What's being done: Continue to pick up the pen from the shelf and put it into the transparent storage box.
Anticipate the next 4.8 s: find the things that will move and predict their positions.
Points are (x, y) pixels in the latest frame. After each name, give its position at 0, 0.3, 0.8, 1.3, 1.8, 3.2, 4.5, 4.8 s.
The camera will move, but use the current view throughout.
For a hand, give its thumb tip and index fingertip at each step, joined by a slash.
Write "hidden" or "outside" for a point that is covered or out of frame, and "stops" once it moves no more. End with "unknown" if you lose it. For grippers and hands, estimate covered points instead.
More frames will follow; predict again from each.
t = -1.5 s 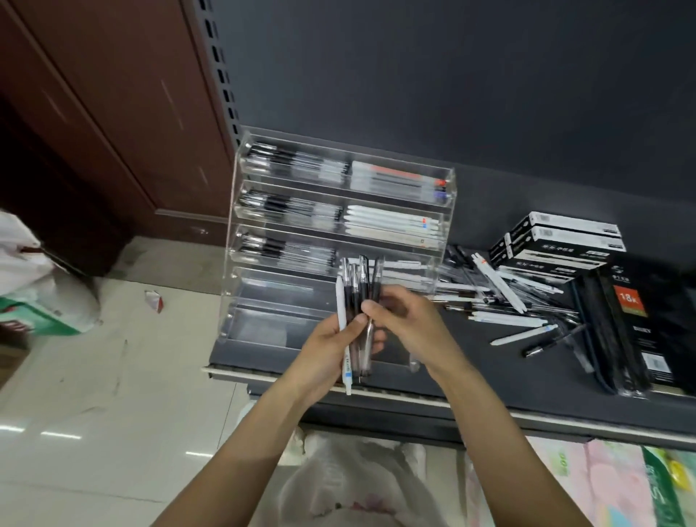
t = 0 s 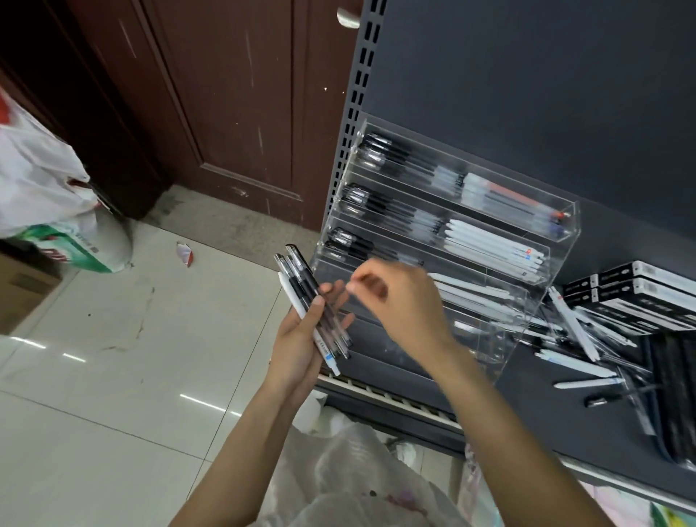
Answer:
white pen with blue label: (309, 323) (322, 324) (306, 330) (328, 329) (331, 330) (361, 336) (482, 283) (489, 279)
clear pen with black cap: (319, 296) (342, 266) (362, 250) hidden hidden hidden hidden hidden
clear pen with black cap: hidden (327, 300) (309, 308) (330, 303) (398, 245) hidden hidden hidden
clear pen with black cap: (307, 301) (316, 298) (299, 308) (320, 303) (322, 306) (353, 300) (337, 301) (337, 301)
left hand: (320, 297)/(337, 288) (332, 296)/(348, 281) (314, 303)/(327, 289) (334, 299)/(352, 282) (337, 299)/(352, 281) (361, 307)/(377, 293) (442, 304)/(445, 280) (456, 298)/(456, 284)
right hand: (349, 282)/(351, 281) (360, 297)/(358, 284) (384, 260)/(380, 255) (339, 324)/(340, 311) (428, 260)/(422, 255) (386, 329)/(383, 316) (513, 311)/(518, 307) (540, 294)/(515, 295)

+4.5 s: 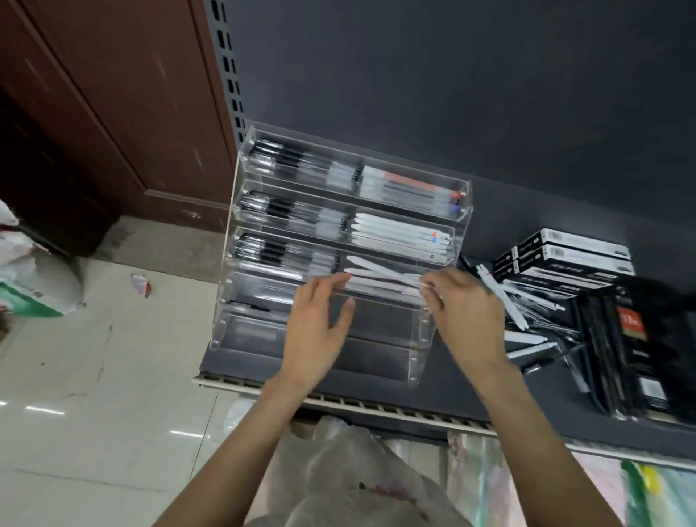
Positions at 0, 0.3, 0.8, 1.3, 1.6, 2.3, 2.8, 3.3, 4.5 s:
white retractable pen: hidden hidden hidden hidden hidden (505, 298) (499, 301) (598, 275) (511, 296)
white pen with red label: hidden hidden hidden hidden hidden (500, 296) (493, 305) (589, 282) (503, 292)
left hand: (350, 299)/(352, 275) (369, 290)/(372, 277) (373, 293)/(377, 283) (370, 296)/(373, 279) (389, 304)/(400, 279) (457, 308)/(487, 283) (468, 296)/(483, 288) (579, 275)/(579, 274) (495, 286)/(516, 300)
right hand: (424, 295)/(425, 290) (445, 274)/(427, 278) (432, 289)/(421, 294) (433, 312)/(418, 304) (475, 324)/(469, 310) (547, 385)/(542, 347) (542, 372)/(538, 333) (550, 364)/(557, 331) (598, 382)/(602, 377)

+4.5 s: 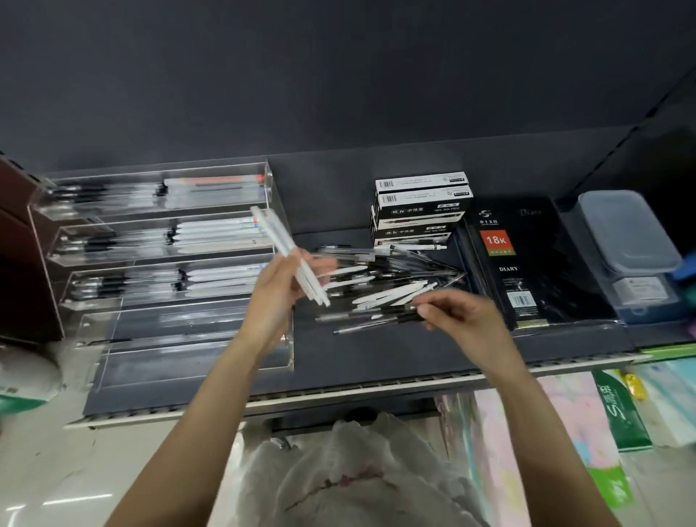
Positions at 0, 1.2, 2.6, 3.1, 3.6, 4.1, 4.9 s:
white retractable pen: (296, 255) (232, 336) (40, 382) (50, 404) (38, 402) (82, 359) (217, 269)
white pen with red label: (285, 254) (231, 339) (63, 385) (72, 405) (63, 404) (106, 358) (161, 343)
clear pen with black cap: (375, 323) (240, 324) (69, 343) (121, 340) (121, 340) hidden hidden
black gel pen: hidden (245, 320) (66, 374) (128, 324) (125, 329) hidden hidden
left hand: (298, 250)/(316, 257) (244, 319)/(256, 302) (56, 366)/(82, 341) (71, 382)/(77, 363) (56, 381)/(59, 365) (98, 340)/(112, 318) (150, 325)/(174, 317)
right hand: (417, 310)/(414, 304) (262, 333)/(277, 320) (78, 351)/(79, 347) (160, 331)/(152, 325) (149, 319)/(144, 315) (121, 369)/(121, 358) (283, 286)/(264, 280)

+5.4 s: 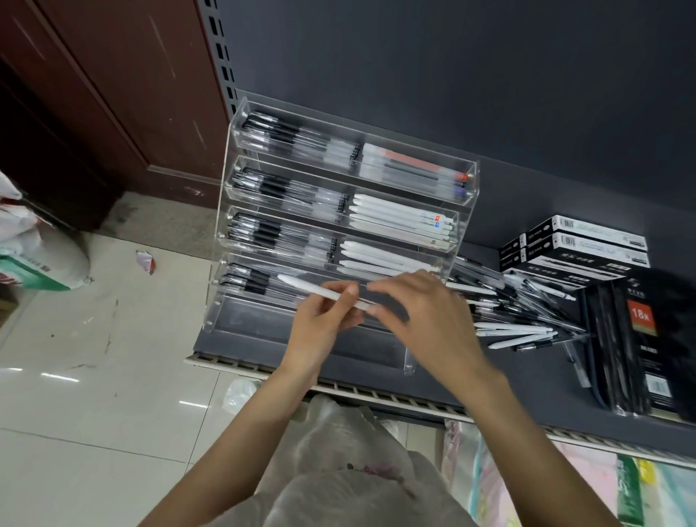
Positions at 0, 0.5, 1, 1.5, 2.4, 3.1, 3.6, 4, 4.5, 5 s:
white pen with red label: (326, 293) (393, 259) (381, 255) (381, 258) (374, 255) hidden hidden hidden hidden hidden
plain white pen: hidden hidden hidden hidden hidden hidden (519, 288) (572, 346) (533, 364) (481, 373)
clear pen with black cap: hidden hidden hidden hidden hidden hidden hidden (550, 309) (498, 336) (463, 347)
bunch of clear black pens: hidden hidden hidden hidden hidden hidden (483, 280) (538, 302) (496, 315) (468, 327)
left hand: (354, 286)/(362, 287) (339, 248)/(336, 225) (352, 252)/(347, 232) (350, 261)/(351, 246) (454, 310)/(461, 283) (475, 306)/(465, 284) (489, 284)/(468, 273) (553, 325)/(555, 336) (507, 350)/(516, 349) (469, 360)/(481, 353)
right hand: (370, 305)/(371, 287) (442, 279)/(446, 267) (430, 305)/(424, 291) (433, 284)/(426, 275) (539, 390)/(548, 357) (507, 381)/(519, 346) (509, 376)/(521, 343) (567, 338)/(563, 321) (521, 324)/(522, 306) (495, 282)/(493, 285)

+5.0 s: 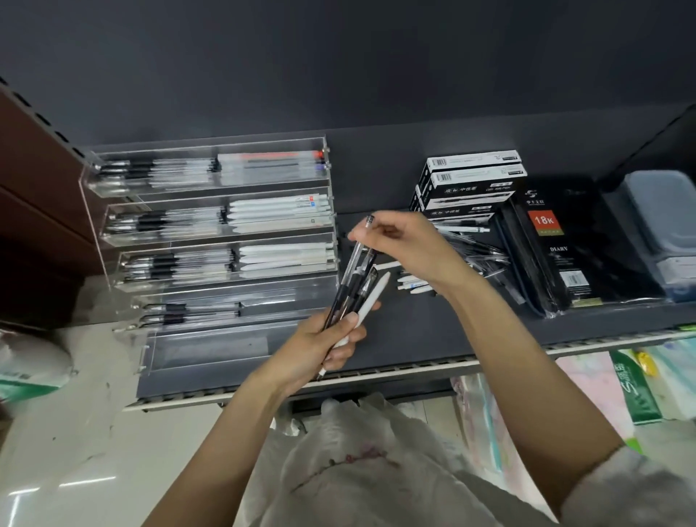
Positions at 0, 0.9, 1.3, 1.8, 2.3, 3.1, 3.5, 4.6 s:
plain white pen: (357, 321) (310, 269) (280, 275) (239, 327) (240, 234) (284, 249) stops
clear pen with black cap: (357, 304) (300, 270) (268, 278) (234, 334) (192, 343) (170, 329) (171, 311) (159, 315)
bunch of clear black pens: (348, 285) (288, 266) (252, 281) (226, 347) (186, 352) (169, 347) (161, 352) (147, 368)
left hand: (360, 314)/(379, 305) (308, 259)/(319, 247) (273, 270)/(283, 248) (244, 334)/(265, 316) (201, 344)/(220, 326) (169, 325)/(193, 304) (162, 330)/(184, 307) (152, 342)/(180, 331)
right hand: (353, 236)/(350, 240) (329, 319)/(334, 320) (308, 318)/(314, 319) (258, 341)/(273, 332) (225, 242)/(226, 240) (230, 269)/(227, 265) (210, 334)/(207, 326) (183, 324)/(186, 318)

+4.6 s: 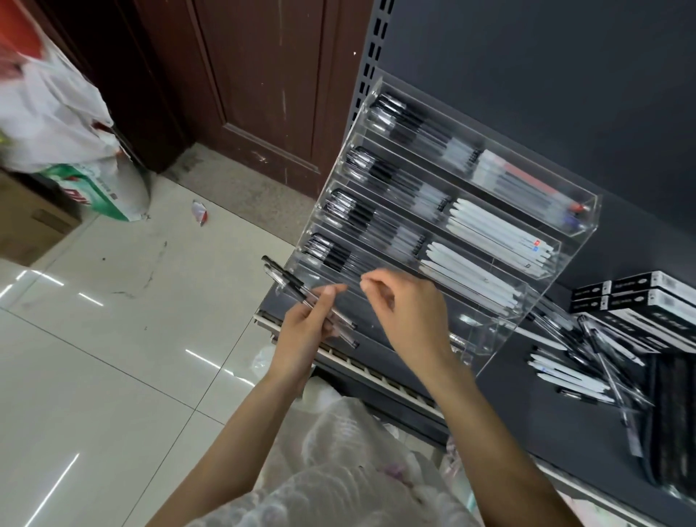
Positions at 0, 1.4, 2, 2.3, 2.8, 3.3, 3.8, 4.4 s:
bunch of clear black pens: (307, 300) (332, 280) (345, 276) (351, 274) (352, 268) stops
bunch of white and black pens: (570, 376) (570, 376) (570, 376) (570, 376) (570, 376) (570, 376) (581, 384) (632, 417)
left hand: (332, 285)/(351, 286) (366, 263)/(369, 278) (344, 295)/(350, 275) (341, 293)/(351, 275) (488, 336)/(491, 331) (579, 404)/(581, 359) (576, 394)/(570, 367) (659, 440)/(652, 439)
right hand: (363, 285)/(364, 279) (374, 317)/(374, 309) (381, 285)/(380, 275) (392, 286)/(378, 269) (533, 350)/(519, 330) (591, 439)/(605, 408) (603, 434)/(609, 405) (656, 437)/(655, 422)

